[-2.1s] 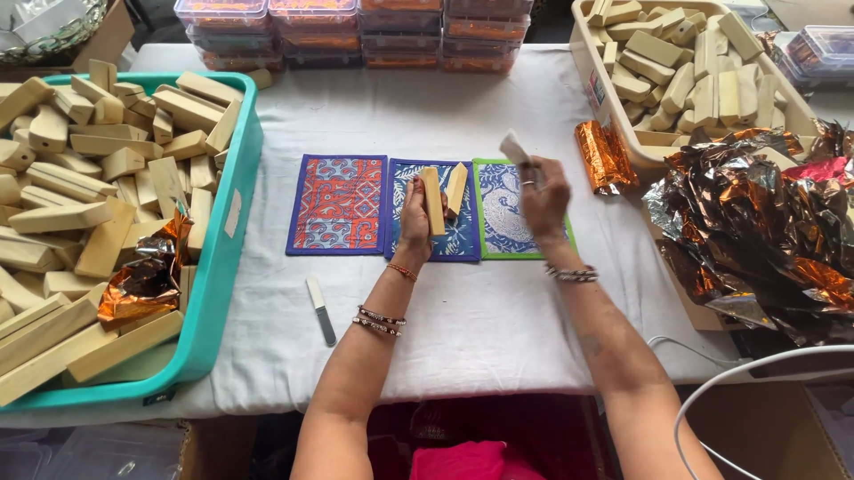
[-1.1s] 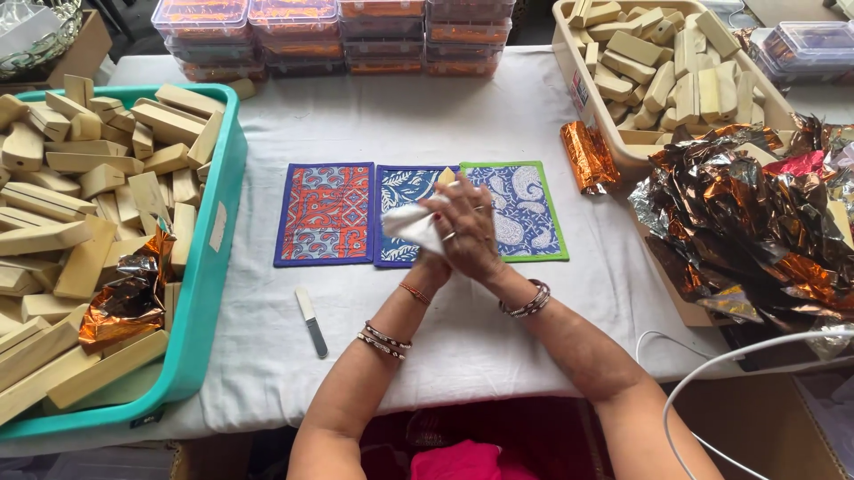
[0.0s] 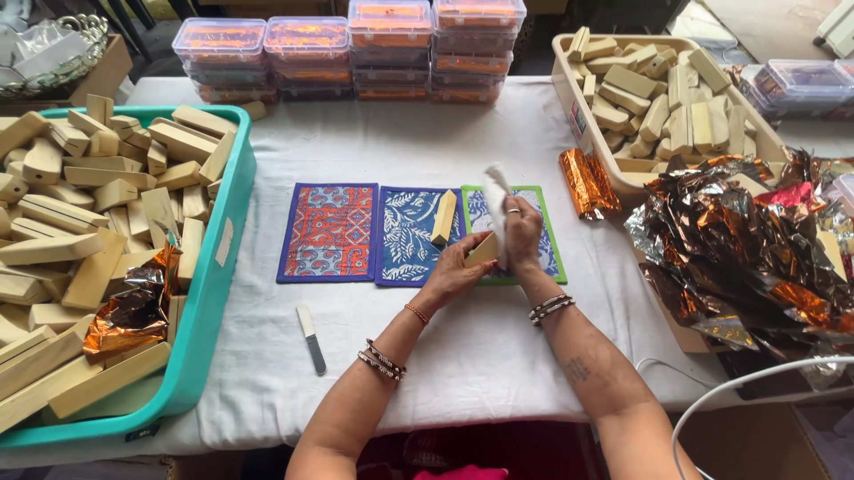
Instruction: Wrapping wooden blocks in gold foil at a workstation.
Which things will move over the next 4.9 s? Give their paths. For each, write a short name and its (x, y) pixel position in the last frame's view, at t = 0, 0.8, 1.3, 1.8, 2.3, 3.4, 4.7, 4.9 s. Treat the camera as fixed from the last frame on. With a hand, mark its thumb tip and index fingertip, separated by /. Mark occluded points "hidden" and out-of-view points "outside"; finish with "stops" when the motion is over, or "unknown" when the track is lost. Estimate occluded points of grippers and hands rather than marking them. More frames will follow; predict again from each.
pale wooden block: (483, 251) (481, 237) (476, 242) (471, 247) (467, 252) hidden hidden (463, 274)
white wiping cloth: (496, 207) (488, 204) (441, 221) (445, 232) (483, 208) (435, 239) (441, 237) (446, 234)
left hand: (499, 260)/(490, 231) (499, 248)/(481, 229) (460, 227)/(466, 225) (449, 223)/(460, 222) (472, 228)/(483, 231) (456, 222)/(473, 214) (444, 214)/(458, 213) (470, 232)/(472, 224)
right hand: (511, 197)/(499, 202) (516, 195)/(499, 202) (461, 221)/(453, 213) (456, 235)/(459, 219) (509, 198)/(495, 205) (445, 238)/(432, 225) (467, 226)/(452, 216) (464, 224)/(456, 218)

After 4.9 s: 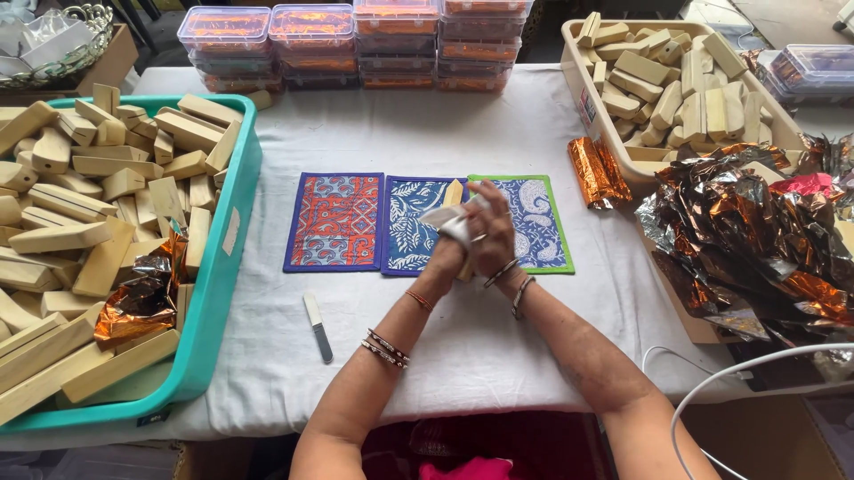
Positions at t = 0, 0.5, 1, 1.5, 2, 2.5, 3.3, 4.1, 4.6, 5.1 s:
pale wooden block: (467, 264) (470, 245) (473, 226) (440, 216) (406, 206) (408, 216) stops
pale wooden block: (452, 195) (452, 195) (452, 195) (452, 195) (452, 195) (498, 221) hidden hidden hidden hidden
white wiping cloth: (450, 223) (424, 243) (496, 202) (453, 211) (465, 208) (449, 226) (449, 208) (481, 196) (472, 217) (449, 212)
left hand: (475, 221)/(476, 214) (450, 212)/(458, 198) (489, 232)/(475, 215) (476, 221)/(480, 223) (450, 215)/(432, 202) (468, 237)/(462, 236) (455, 216)/(459, 234) (478, 244)/(472, 214) (455, 210)/(461, 219) (461, 221)/(465, 220)
right hand: (468, 213)/(460, 207) (446, 229)/(448, 201) (527, 183)/(509, 188) (471, 203)/(466, 203) (466, 216)/(472, 194) (465, 212)/(463, 207) (469, 206)/(475, 213) (468, 200)/(474, 187) (462, 216)/(476, 217) (448, 221)/(459, 200)

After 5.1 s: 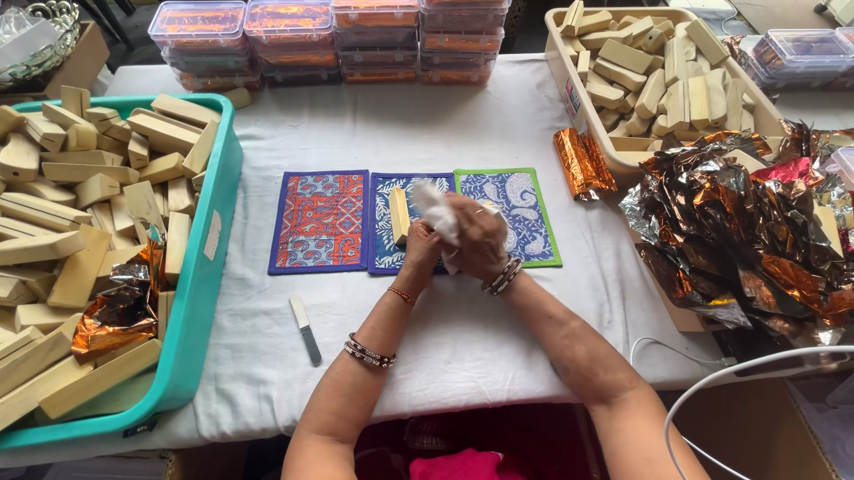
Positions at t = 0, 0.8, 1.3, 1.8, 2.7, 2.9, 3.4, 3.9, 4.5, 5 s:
pale wooden block: (399, 215) (399, 215) (421, 203) (436, 199) (439, 222) stops
pale wooden block: hidden (423, 219) (461, 186) (447, 186) (435, 217) (427, 216) (432, 220) (435, 223) stops
white wiping cloth: (438, 213) (531, 211) stops
copper-gold foil sheet with silver back: (119, 309) (119, 309) (119, 309) (119, 309) (119, 309) (119, 309) (119, 309) (119, 309) (117, 317) (264, 214)
left hand: (452, 220)/(456, 219) (432, 211)/(429, 195) (418, 203)/(408, 187) (448, 207)/(437, 188) (437, 234)/(427, 183) (431, 226)/(416, 187) (424, 231)/(432, 196) (420, 215)/(426, 192) (146, 264)/(139, 269) (269, 202)/(268, 201)
right hand: (437, 221)/(449, 199) (448, 229)/(438, 207) (470, 205)/(472, 186) (447, 216)/(449, 198) (441, 226)/(441, 194) (439, 236)/(433, 204) (442, 241)/(433, 207) (445, 240)/(438, 209) stops

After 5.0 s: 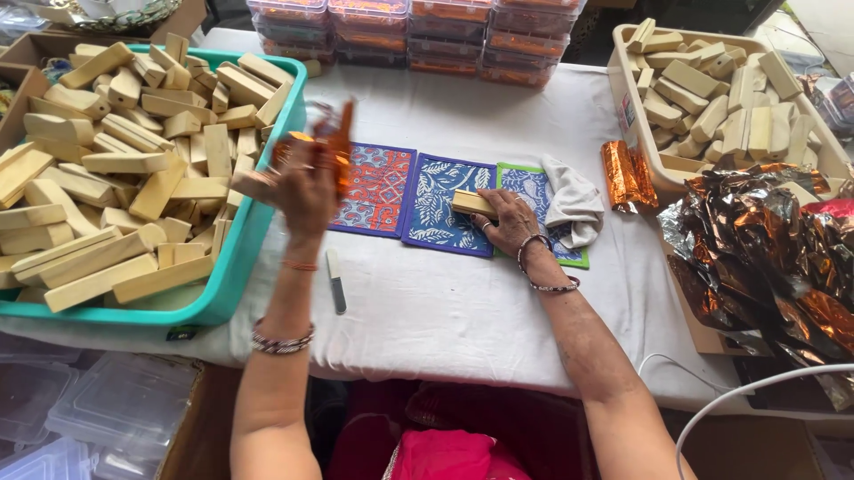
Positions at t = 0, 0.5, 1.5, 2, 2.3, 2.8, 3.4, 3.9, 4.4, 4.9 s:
pale wooden block: (471, 205) (474, 204) (512, 182) (522, 173) (518, 171) (518, 173) (520, 173) stops
pale wooden block: (474, 197) (477, 197) (519, 177) (528, 168) (523, 166) (523, 167) (525, 168) stops
copper-gold foil sheet with silver back: (320, 157) (395, 202) (459, 201) (471, 181) (467, 180) (466, 182) (466, 182) (468, 182) (471, 182) (463, 174)
small dark silver foil scrap: hidden (350, 189) (367, 192) (354, 199) (362, 161) (197, 190) (206, 203) (199, 206) (191, 210) (191, 210)
left hand: (326, 149)/(325, 148) (428, 206)/(425, 180) (447, 222)/(448, 180) (400, 197)/(392, 165) (364, 184)/(353, 149) (161, 189)/(174, 183) (208, 195)/(182, 218) (221, 202)/(201, 216) (403, 196)/(396, 182) (471, 202)/(474, 193)
right hand: (474, 218)/(479, 190) (477, 218)/(482, 189) (498, 211)/(495, 195) (521, 193)/(530, 183) (519, 195)/(527, 182) (516, 195)/(525, 184) (518, 195)/(526, 184) (517, 195)/(527, 182) (518, 196)/(529, 183) (539, 177)/(545, 168)

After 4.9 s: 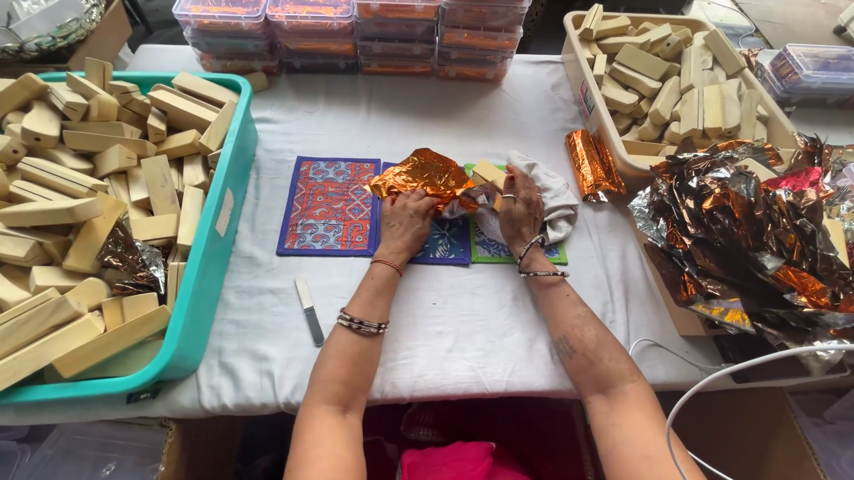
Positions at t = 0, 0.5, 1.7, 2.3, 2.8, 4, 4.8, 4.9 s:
pale wooden block: (488, 176) (494, 184) (465, 179) (504, 173) (447, 211) (452, 209) (450, 202) (449, 203)
pale wooden block: (494, 171) (500, 177) (470, 168) (510, 166) (449, 202) (455, 200) (450, 195) (448, 195)
copper-gold foil sheet with silver back: (426, 181) (425, 165) (443, 217) (445, 205) (435, 193) stops
left hand: (438, 210)/(440, 200) (416, 184)/(426, 177) (479, 248)/(470, 210) (457, 232)/(445, 203) (428, 194)/(427, 176) (445, 219)/(437, 189) (440, 204)/(443, 184) (439, 215)/(440, 182)
right hand: (503, 178)/(508, 167) (491, 195)/(506, 170) (464, 191)/(483, 164) (497, 188)/(515, 161) (448, 232)/(452, 195) (479, 185)/(479, 192) (465, 212)/(461, 183) (463, 216)/(461, 183)

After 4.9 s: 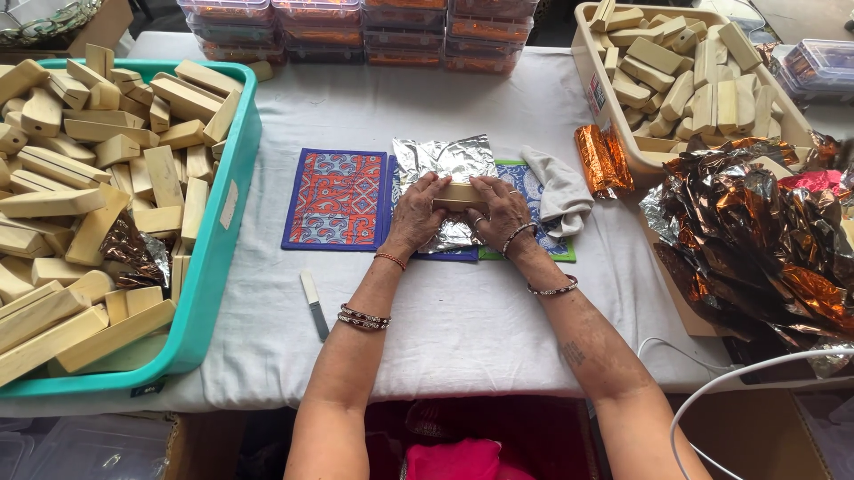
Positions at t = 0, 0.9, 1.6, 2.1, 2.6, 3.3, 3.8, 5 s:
copper-gold foil sheet with silver back: (444, 191) (442, 190) (447, 177) (444, 173) (456, 163) (452, 188) (456, 187) (448, 192)
left hand: (447, 211)/(449, 178) (453, 228)/(437, 212) (461, 240)/(458, 209) (453, 207)/(449, 203) (441, 196)/(439, 190) (437, 183)/(427, 190) (463, 215)/(453, 202) (446, 220)/(438, 196)
right hand: (472, 212)/(470, 179) (477, 207)/(481, 175) (475, 222)/(459, 189) (466, 217)/(462, 187) (469, 207)/(471, 189) (470, 195)/(472, 200) (473, 195)/(475, 200) (466, 207)/(469, 195)

